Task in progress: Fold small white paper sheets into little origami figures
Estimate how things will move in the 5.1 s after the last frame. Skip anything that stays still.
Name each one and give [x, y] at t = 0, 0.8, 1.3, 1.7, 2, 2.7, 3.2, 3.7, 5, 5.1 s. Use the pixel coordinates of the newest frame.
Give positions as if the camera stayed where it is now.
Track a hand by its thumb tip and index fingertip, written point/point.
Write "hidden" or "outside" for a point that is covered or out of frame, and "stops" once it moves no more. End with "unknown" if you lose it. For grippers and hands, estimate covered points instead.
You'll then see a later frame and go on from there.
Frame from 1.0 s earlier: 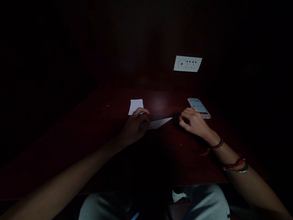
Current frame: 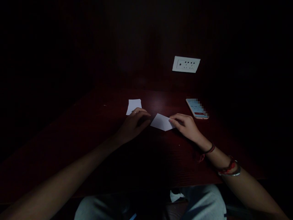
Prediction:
creased white paper sheet: [163, 122] [164, 134] [166, 136] stops
left hand: [149, 120]/[151, 117] [159, 133]/[164, 133] [161, 137]/[163, 126] [163, 140]/[163, 130] [163, 140]/[165, 126] unknown
right hand: [172, 120]/[168, 121] [168, 125]/[168, 122] [169, 124]/[167, 121] [166, 121]/[167, 123] [166, 122]/[166, 124] [164, 122]/[167, 124] [164, 121]/[167, 124] [163, 122]/[166, 125] [166, 124]/[168, 127] [167, 125]/[168, 128]

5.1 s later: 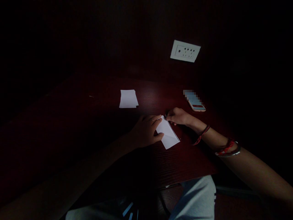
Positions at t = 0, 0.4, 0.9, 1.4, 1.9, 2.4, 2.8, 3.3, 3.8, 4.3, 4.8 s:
right hand: [167, 119]/[168, 123] [166, 119]/[168, 123] [168, 121]/[169, 123] [168, 122]/[171, 125] [168, 122]/[170, 125] [170, 123]/[171, 125] [170, 124]/[172, 127] [173, 126]/[174, 129] [176, 128]/[175, 131] [176, 129]/[176, 132] [177, 131]/[177, 133]

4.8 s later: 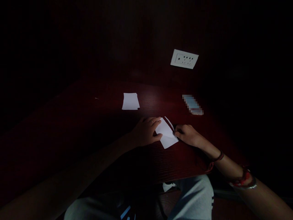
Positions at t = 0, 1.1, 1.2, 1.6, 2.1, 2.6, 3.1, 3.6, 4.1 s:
thin white paper strip: [171, 124] [169, 125] [170, 125] [174, 126] [175, 125] [205, 122] [217, 124] stops
left hand: [162, 135]/[163, 122] [161, 135]/[163, 122] [162, 135]/[163, 122] [161, 135]/[163, 122] [162, 135]/[163, 122] [173, 131]/[180, 122] [196, 130]/[199, 126] [160, 133]/[164, 128] [163, 135]/[167, 126]
right hand: [175, 133]/[175, 136] [177, 135]/[178, 140] [176, 136]/[178, 140] [178, 137]/[178, 140] [181, 139]/[180, 141] [211, 134]/[212, 135] [227, 129]/[224, 129] [174, 122]/[172, 120] [172, 124]/[167, 113]

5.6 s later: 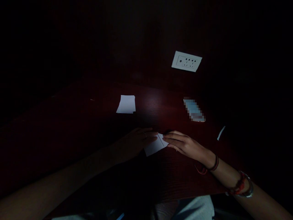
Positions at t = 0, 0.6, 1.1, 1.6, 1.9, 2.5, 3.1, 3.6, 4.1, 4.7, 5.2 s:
left hand: [145, 144]/[159, 139] [149, 143]/[158, 141] [148, 144]/[158, 140] [148, 144]/[158, 141] [149, 144]/[158, 141] [154, 145]/[162, 139] [152, 145]/[161, 140] [151, 145]/[162, 140] [152, 145]/[161, 140] [151, 146]/[161, 139] [152, 133]/[153, 136]
right hand: [171, 147]/[162, 141] [175, 145]/[164, 141] [173, 148]/[163, 144] [173, 147]/[163, 144] [173, 147]/[163, 144] [172, 147]/[164, 146] [174, 147]/[164, 145] [174, 149]/[167, 145] [177, 150]/[176, 150] [167, 138]/[163, 130] [165, 136]/[164, 137]

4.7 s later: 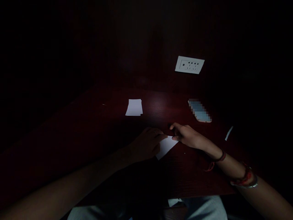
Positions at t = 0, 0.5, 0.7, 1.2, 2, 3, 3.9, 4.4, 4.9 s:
creased white paper sheet: [165, 145] [160, 146] [160, 145] [162, 150] [154, 142] [162, 138] [162, 139] [165, 138] [166, 139]
left hand: [159, 145]/[169, 138] [160, 132]/[161, 135] [160, 133]/[161, 135] [164, 136]/[166, 137] [152, 129]/[153, 132] [154, 135]/[155, 127] [156, 136]/[162, 130] [155, 142]/[163, 138] [157, 144]/[164, 140]
right hand: [174, 137]/[170, 130] [173, 135]/[171, 137] [173, 135]/[171, 136] [169, 137]/[168, 141] [180, 128]/[179, 132] [173, 136]/[168, 132] [170, 142]/[163, 132] stops

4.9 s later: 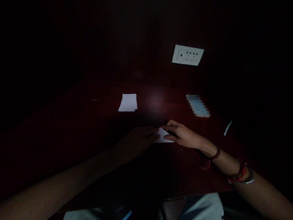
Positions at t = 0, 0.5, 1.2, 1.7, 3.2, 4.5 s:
left hand: [152, 142]/[160, 137] [149, 137]/[158, 128] [151, 142]/[158, 135] [151, 141]/[158, 136] [142, 157]/[149, 151] [151, 137]/[152, 137]

